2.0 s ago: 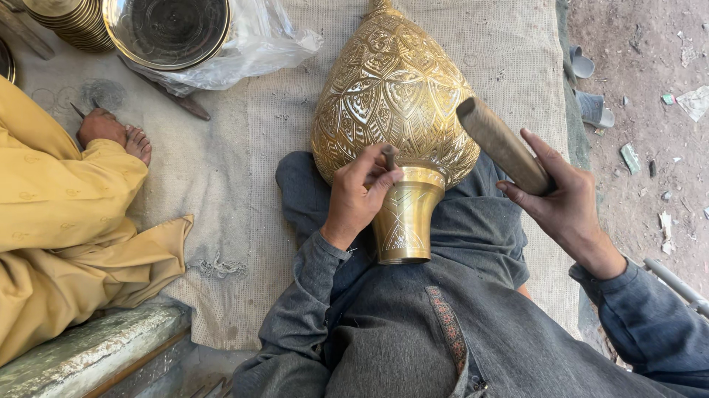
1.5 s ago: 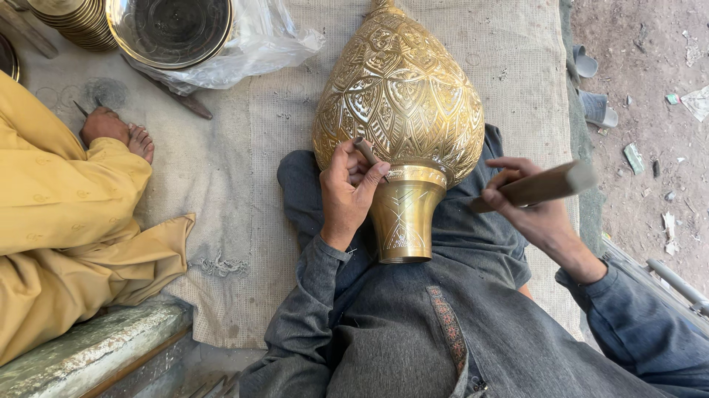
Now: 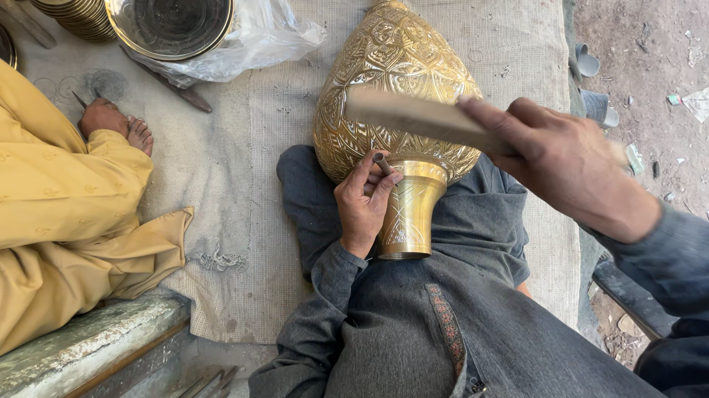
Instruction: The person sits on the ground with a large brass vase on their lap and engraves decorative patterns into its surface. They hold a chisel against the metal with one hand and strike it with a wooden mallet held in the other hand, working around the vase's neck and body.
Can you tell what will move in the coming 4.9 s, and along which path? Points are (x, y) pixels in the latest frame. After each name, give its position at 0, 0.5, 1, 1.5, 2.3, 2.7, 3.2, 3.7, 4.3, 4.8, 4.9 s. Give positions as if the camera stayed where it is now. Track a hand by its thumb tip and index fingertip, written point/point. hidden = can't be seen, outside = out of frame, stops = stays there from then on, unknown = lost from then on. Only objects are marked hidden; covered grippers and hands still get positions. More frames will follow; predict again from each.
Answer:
wooden mallet stick: (476, 130) (502, 138) (510, 138) (469, 124) (479, 136) (461, 153) (505, 145) (502, 176) (533, 173) (516, 189) (505, 188)
small metal chisel: (384, 166) (380, 165) (381, 171) (375, 173) (377, 171) (384, 183) (404, 167) (412, 168) (418, 172) stops
left hand: (398, 174)/(384, 151) (397, 176)/(376, 150) (398, 173)/(381, 155) (394, 177)/(373, 158) (395, 176)/(373, 160) (401, 182)/(390, 179) (409, 180)/(408, 149) (414, 182)/(416, 151) (413, 187)/(426, 160) stops
right hand: (487, 157)/(466, 104) (486, 152)/(445, 125) (487, 149)/(439, 127) (461, 156)/(427, 109) (469, 151)/(414, 127) (457, 174)/(415, 141) (511, 165)/(501, 114) (515, 210)/(515, 160) (512, 213)/(544, 157) (508, 218)/(534, 167) (511, 215)/(519, 168)

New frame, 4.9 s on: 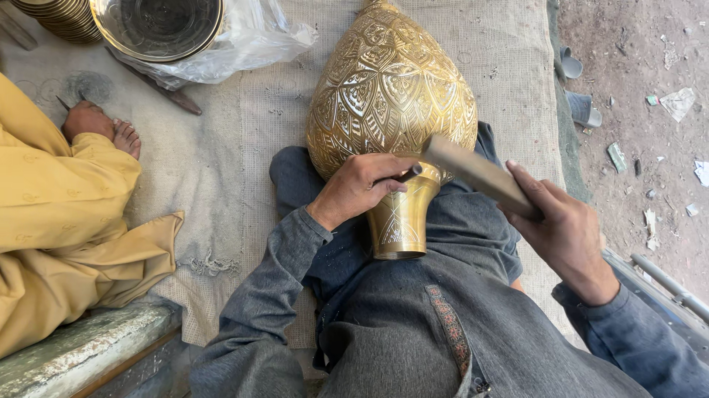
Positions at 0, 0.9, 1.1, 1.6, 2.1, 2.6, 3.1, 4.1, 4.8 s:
wooden mallet stick: (496, 186) (518, 142) (524, 123) (470, 97) (427, 109) (431, 123) (463, 95) (509, 98) (459, 108)
small metal chisel: (408, 175) (387, 167) (381, 164) (357, 173) (356, 175) (359, 178) (349, 177) (376, 162) (364, 175)
left hand: (402, 188)/(416, 163) (397, 178)/(396, 147) (393, 173)/(386, 148) (375, 173)/(361, 165) (375, 175)/(362, 172) (374, 176)/(363, 172) (369, 176)/(355, 174) (393, 172)/(382, 152) (384, 178)/(368, 169)
right hand: (503, 213)/(510, 166) (515, 161)/(496, 125) (498, 140)/(460, 114) (445, 129)/(375, 110) (399, 140)/(338, 126) (399, 143)/(372, 125) (462, 115)/(381, 86) (483, 130)/(450, 85) (442, 139)/(365, 117)

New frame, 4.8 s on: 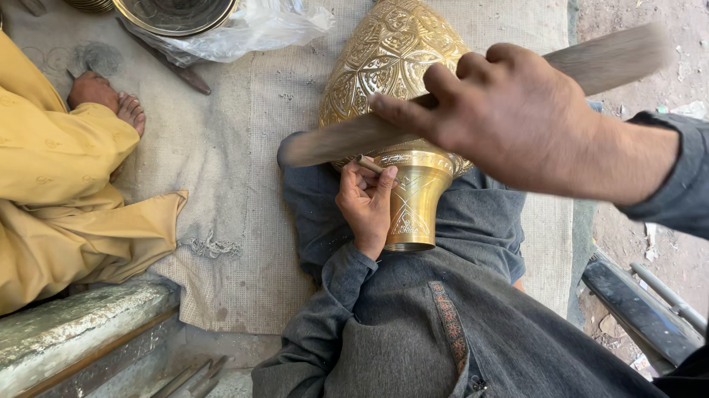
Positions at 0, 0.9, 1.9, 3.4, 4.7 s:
wooden mallet stick: (476, 102) (534, 104) (528, 173) (491, 213) (528, 191)
small metal chisel: (371, 166) (362, 163) (413, 158) (436, 174) (432, 172)
left hand: (392, 170)/(375, 161) (380, 164)/(366, 155) (419, 173)/(421, 136) (426, 187)/(450, 165) (422, 185)/(442, 158)
right hand: (456, 133)/(379, 105) (503, 132)/(466, 82) (519, 186)/(529, 170) (485, 239)/(502, 228) (494, 210)/(509, 207)

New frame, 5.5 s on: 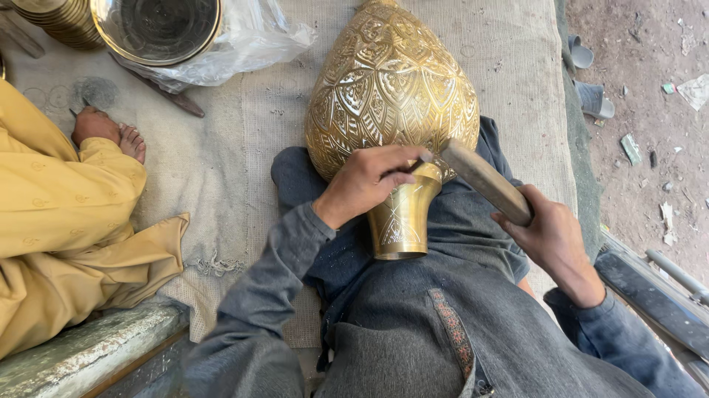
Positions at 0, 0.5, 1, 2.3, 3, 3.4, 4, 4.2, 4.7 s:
wooden mallet stick: (496, 190) (501, 155) (533, 161) (530, 161) (476, 123) (510, 111) (487, 119) (479, 125) (474, 117)
small metal chisel: (415, 165) (384, 166) (400, 165) (405, 162) (376, 161) (365, 168) (387, 161) (379, 163) (381, 166)
left hand: (414, 181)/(426, 152) (398, 173)/(383, 152) (411, 176)/(405, 147) (407, 178)/(412, 146) (390, 171)/(376, 152) (382, 173)/(362, 157) (400, 173)/(390, 146) (395, 171)/(378, 150) (398, 174)/(379, 154)
right hand: (493, 218)/(511, 199) (484, 176)/(488, 119) (505, 187)/(489, 135) (500, 194)/(541, 138) (467, 154)/(430, 102) (470, 123)/(412, 100) (482, 144)/(452, 94) (466, 153)/(422, 104) (484, 149)/(460, 84)

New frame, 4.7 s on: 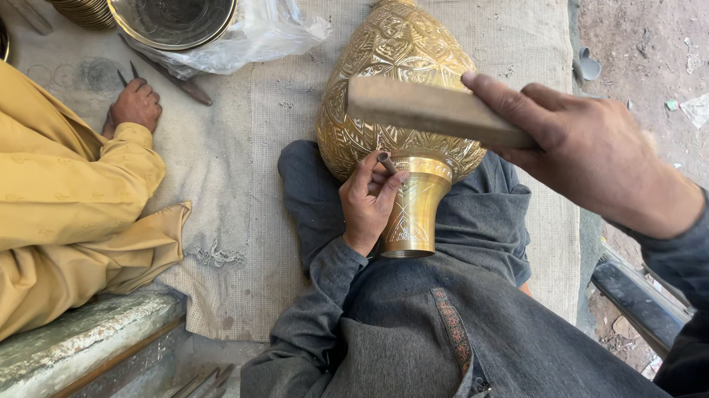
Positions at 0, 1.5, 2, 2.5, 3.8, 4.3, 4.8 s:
wooden mallet stick: (487, 119) (512, 217) (493, 191) (494, 172) (534, 187) (495, 187) (499, 181)
small metal chisel: (388, 165) (432, 192) (389, 145) (425, 157) (456, 168) stops
left hand: (403, 174)/(386, 153) (421, 199)/(444, 187) (401, 158)/(391, 134) (430, 171)/(430, 143) (445, 181)/(471, 153) (446, 187)/(473, 165) (446, 187)/(470, 167)
right hand: (495, 152)/(475, 85) (494, 238)/(532, 205) (468, 227)/(481, 211) (487, 205)/(510, 159) (503, 211)/(530, 191) (477, 220)/(509, 182) (477, 217)/(512, 179)

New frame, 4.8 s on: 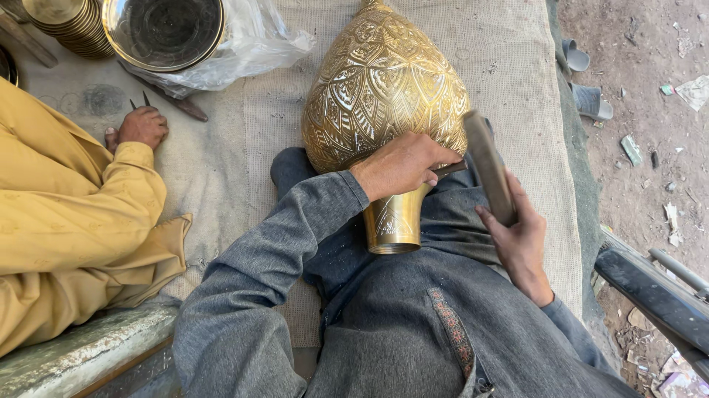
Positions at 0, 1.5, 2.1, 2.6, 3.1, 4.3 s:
wooden mallet stick: (492, 175) (535, 134) (509, 147) (498, 150) (521, 141) (483, 137)
small metal chisel: (449, 169) (433, 154) (412, 150) (405, 148) (429, 155) (413, 150)
left hand: (439, 184)/(461, 162) (430, 169)/(440, 136) (419, 168)/(411, 133) (414, 163)/(404, 134) (424, 170)/(436, 136) (419, 170)/(410, 134)
right hand: (473, 212)/(505, 172) (502, 177)/(542, 128) (499, 173)/(490, 125) (490, 177)/(486, 124) (495, 182)/(529, 137) (490, 178)/(490, 118)

